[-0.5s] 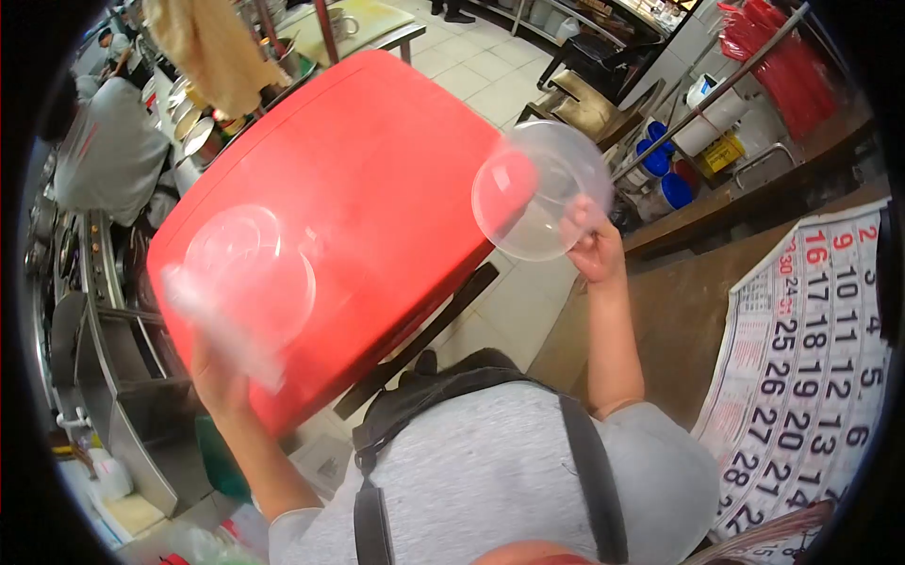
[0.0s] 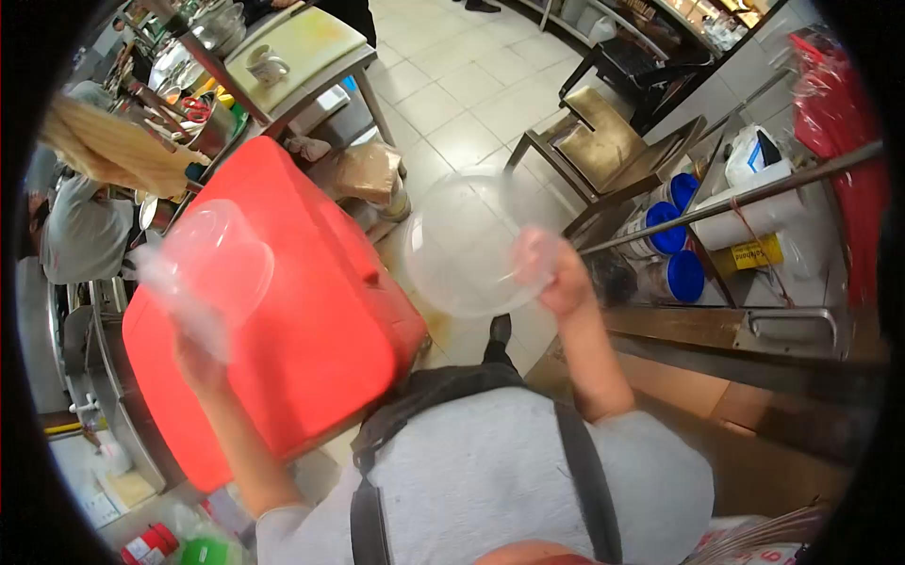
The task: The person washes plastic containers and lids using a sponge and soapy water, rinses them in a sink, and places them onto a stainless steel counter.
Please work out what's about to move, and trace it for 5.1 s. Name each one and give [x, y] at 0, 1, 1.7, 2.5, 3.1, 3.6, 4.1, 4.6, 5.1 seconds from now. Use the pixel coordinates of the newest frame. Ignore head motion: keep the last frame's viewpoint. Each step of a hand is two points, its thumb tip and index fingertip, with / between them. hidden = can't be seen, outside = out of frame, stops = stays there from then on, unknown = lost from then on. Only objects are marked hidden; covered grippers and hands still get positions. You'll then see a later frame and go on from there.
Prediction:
clear round plastic container: [219, 261] [435, 4] outside outside outside outside outside stops
clear round plastic container: [481, 243] [626, 66] outside outside outside outside outside stops
clear round plastic lid: [181, 299] outside outside outside outside outside outside outside outside
clear round plastic lid: [184, 302] outside outside outside outside outside outside outside outside
left hand: [166, 316]/[180, 296] outside outside outside outside outside outside outside outside
right hand: [548, 245]/[536, 242] [614, 46]/[611, 42] outside outside outside outside outside outside outside

